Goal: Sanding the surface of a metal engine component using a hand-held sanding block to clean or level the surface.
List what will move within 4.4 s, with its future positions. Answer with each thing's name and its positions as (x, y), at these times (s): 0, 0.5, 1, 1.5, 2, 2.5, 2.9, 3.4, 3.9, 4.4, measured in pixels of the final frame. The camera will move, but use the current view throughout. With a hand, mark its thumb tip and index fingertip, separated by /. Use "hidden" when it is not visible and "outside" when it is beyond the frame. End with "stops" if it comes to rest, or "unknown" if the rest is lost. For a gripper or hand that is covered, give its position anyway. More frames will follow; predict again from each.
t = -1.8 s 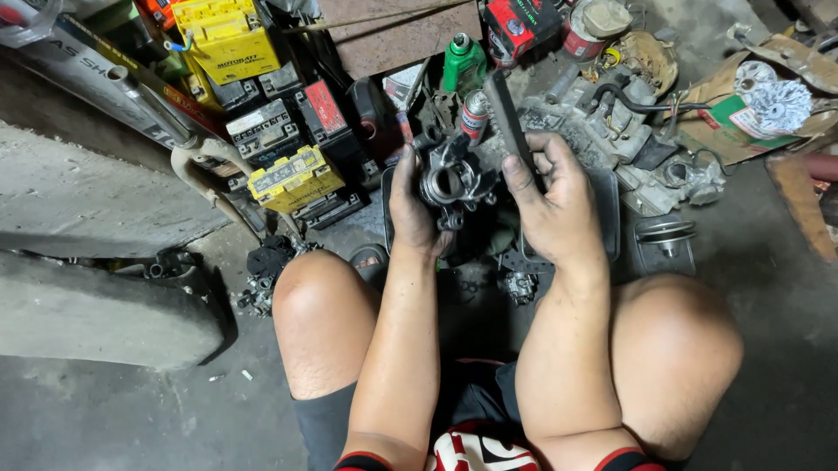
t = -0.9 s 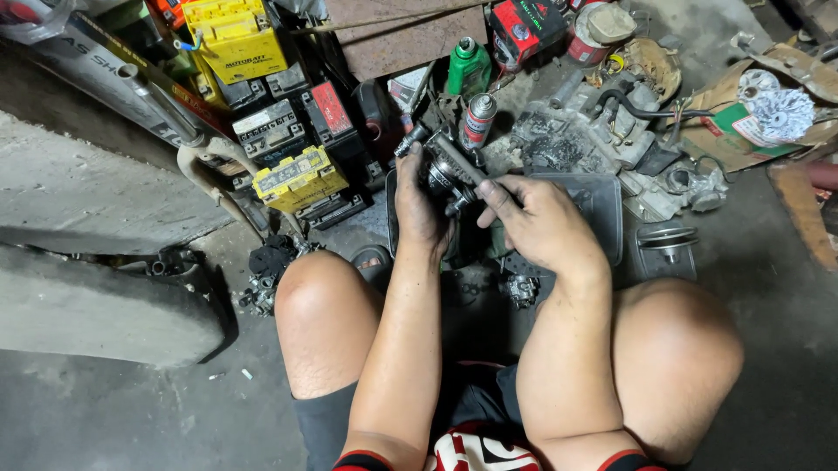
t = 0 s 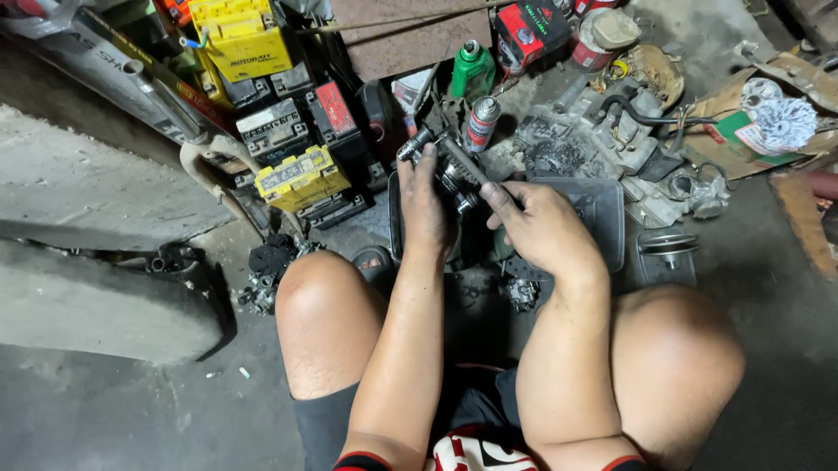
metal engine component: (449, 175) (437, 166) (438, 164) (439, 162) (441, 163) (441, 167) (445, 167) (431, 160) (436, 173) (426, 164)
dark rectangular sanding block: (473, 173) (477, 173) (481, 173) (482, 168) (485, 170) (482, 164) (484, 160) (477, 163) (456, 163) (487, 157)
left hand: (426, 146)/(408, 129) (458, 153)/(424, 138) (469, 159)/(432, 141) (476, 165)/(426, 138) (477, 163)/(434, 144) (487, 172)/(438, 143) (492, 180)/(437, 141) (466, 167)/(414, 137) (406, 149)/(399, 131) (395, 150)/(386, 134)
right hand: (493, 192)/(487, 215) (489, 188)/(486, 198) (484, 185)/(491, 191) (485, 186)/(484, 197) (487, 184)/(490, 210) (488, 186)/(485, 198) (483, 182)/(472, 189) (477, 182)/(481, 197) (480, 174)/(487, 211) (491, 176)/(502, 176)

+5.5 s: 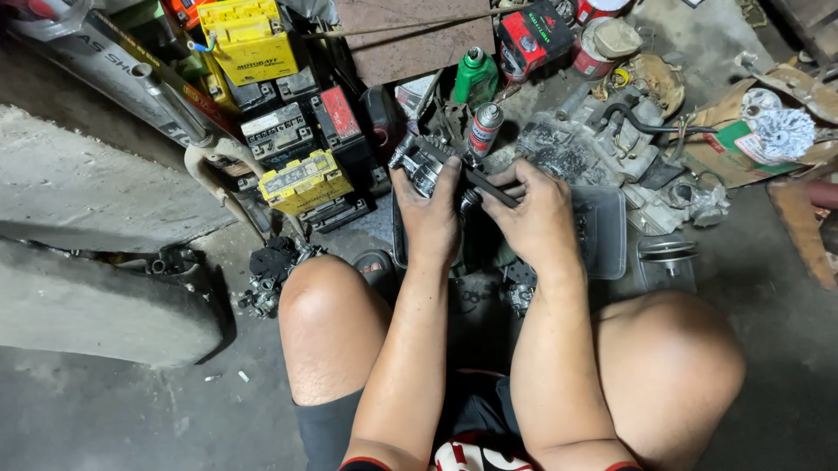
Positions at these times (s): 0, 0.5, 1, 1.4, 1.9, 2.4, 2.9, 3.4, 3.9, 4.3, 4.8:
metal engine component: (427, 170) (425, 171) (416, 165) (410, 166) (413, 165) (413, 163) (421, 167) (424, 167) (423, 167) (422, 167) (434, 170)
dark rectangular sanding block: (475, 179) (478, 182) (474, 186) (465, 188) (469, 188) (471, 186) (475, 188) (473, 189) (471, 188) (470, 187) (485, 154)
left hand: (456, 162)/(417, 147) (454, 165)/(407, 144) (425, 155)/(399, 140) (415, 151)/(382, 146) (424, 151)/(394, 140) (428, 148)/(381, 140) (443, 154)/(400, 139) (451, 153)/(412, 139) (445, 152)/(411, 141) (430, 155)/(405, 140) (392, 160)/(398, 136)
right hand: (485, 199)/(497, 188) (484, 209)/(488, 184) (478, 205)/(473, 197) (481, 198)/(475, 198) (483, 198)/(479, 196) (486, 197)/(481, 192) (484, 196)/(480, 194) (485, 197)/(484, 197) (484, 197)/(484, 199) (476, 197)/(482, 201) (504, 180)/(494, 207)

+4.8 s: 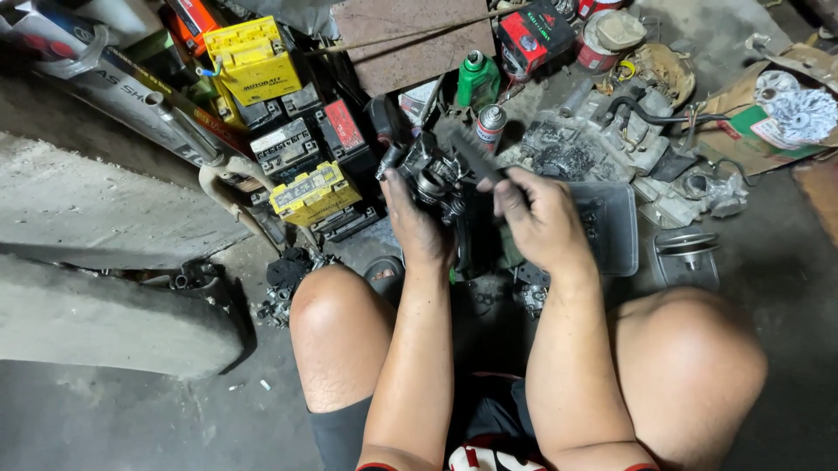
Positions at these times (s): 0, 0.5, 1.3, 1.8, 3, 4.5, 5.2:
metal engine component: (431, 175) (446, 183) (449, 178) (444, 183) (424, 183) (420, 173) (427, 185)
dark rectangular sanding block: (477, 157) (499, 148) (522, 136) (501, 148) (466, 178) (474, 195) (470, 191)
left hand: (388, 168)/(395, 144) (415, 167)/(415, 144) (403, 161)/(419, 150) (394, 161)/(399, 140) (383, 163)/(383, 152) (428, 167)/(407, 157) (394, 173)/(393, 163)
right hand: (496, 182)/(490, 208) (473, 196)/(493, 175) (521, 171)/(517, 182) (517, 178)/(508, 177) (485, 207)/(487, 184) (475, 217)/(483, 202) (483, 216)/(489, 203)

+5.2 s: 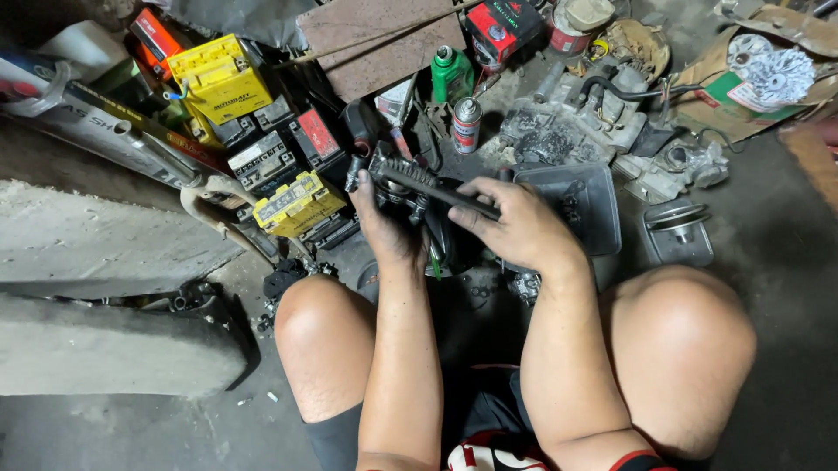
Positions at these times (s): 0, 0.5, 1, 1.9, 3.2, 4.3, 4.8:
metal engine component: (397, 187) (395, 191) (392, 176) (398, 182) (383, 201) (390, 190) (405, 182)
dark rectangular sanding block: (436, 190) (430, 186) (438, 191) (441, 154) (432, 146) (425, 191) (452, 171)
left hand: (362, 178)/(361, 168) (352, 170)/(364, 158) (382, 167)/(363, 156) (350, 171)/(358, 158) (315, 194)/(343, 159) (354, 178)/(338, 146) (384, 180)/(386, 161)
right hand: (451, 213)/(458, 200) (446, 205)/(456, 199) (441, 214)/(448, 198) (450, 174)/(450, 200) (443, 174)/(439, 168) (434, 212)/(434, 199) (466, 194)/(457, 187)

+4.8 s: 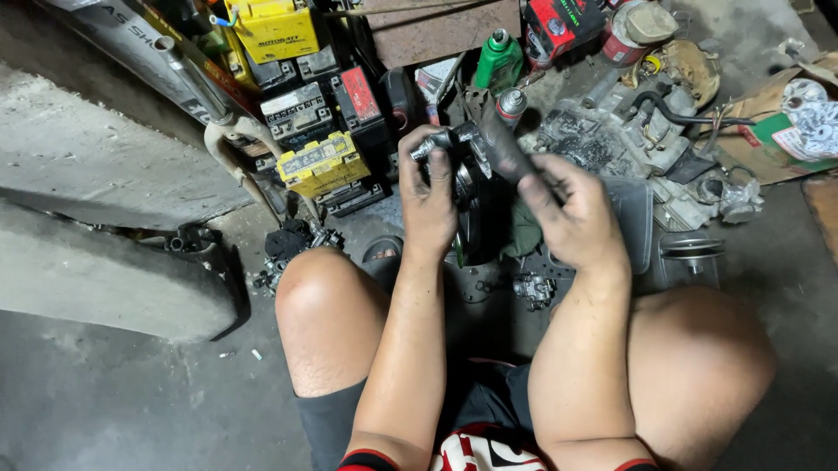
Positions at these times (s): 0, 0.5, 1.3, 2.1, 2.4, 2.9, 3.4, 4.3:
metal engine component: (460, 157) (466, 165) (513, 180) (516, 155) (474, 160) (455, 165) (473, 179) (467, 163)
dark rectangular sanding block: (511, 154) (508, 152) (555, 117) (608, 148) (523, 146) (494, 176) (506, 168) (512, 150)
left hand: (440, 151)/(443, 131) (482, 163)/(477, 144) (528, 187)/(530, 167) (475, 149)/(476, 107) (434, 146)/(462, 113) (416, 147)/(435, 112) (448, 153)/(470, 127) (433, 145)/(459, 119)
right hand: (523, 181)/(511, 172) (528, 180)/(523, 147) (548, 150)/(550, 141) (552, 165)/(550, 148) (495, 182)/(501, 157) (509, 195)/(513, 177) (509, 190)/(517, 198) (521, 177)/(521, 192)

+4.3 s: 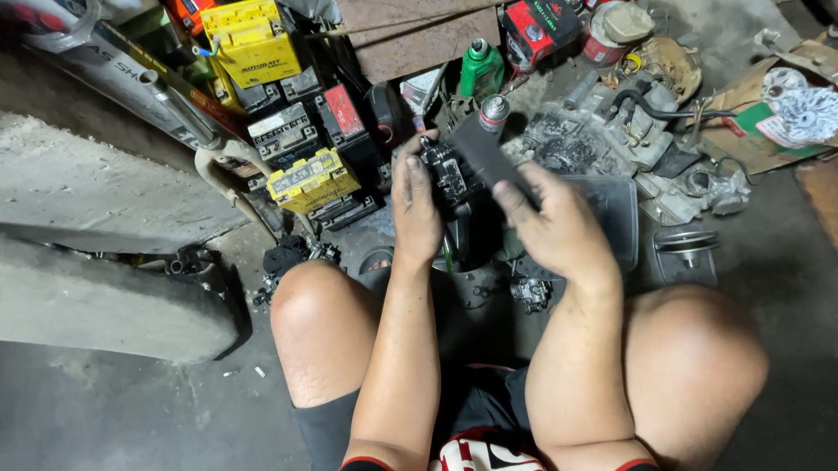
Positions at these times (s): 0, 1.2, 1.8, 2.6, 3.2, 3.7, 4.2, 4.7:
metal engine component: (448, 175) (443, 162) (454, 164) (484, 181) (507, 186) (502, 203) (517, 170) (484, 180)
dark rectangular sanding block: (491, 161) (473, 173) (484, 167) (549, 146) (550, 145) (559, 144) (616, 136) (573, 167)
left hand: (413, 160)/(439, 133) (426, 164)/(436, 139) (442, 163)/(446, 144) (443, 162)/(468, 143) (504, 220)/(505, 154) (534, 232)/(519, 177) (499, 209)/(443, 127) (423, 152)/(494, 173)
right hand: (501, 186)/(503, 201) (479, 197)/(484, 226) (483, 187)/(492, 217) (547, 169)/(533, 184) (522, 170)/(532, 169) (526, 173)/(531, 179) (560, 166)/(572, 138) (515, 195)/(534, 164)

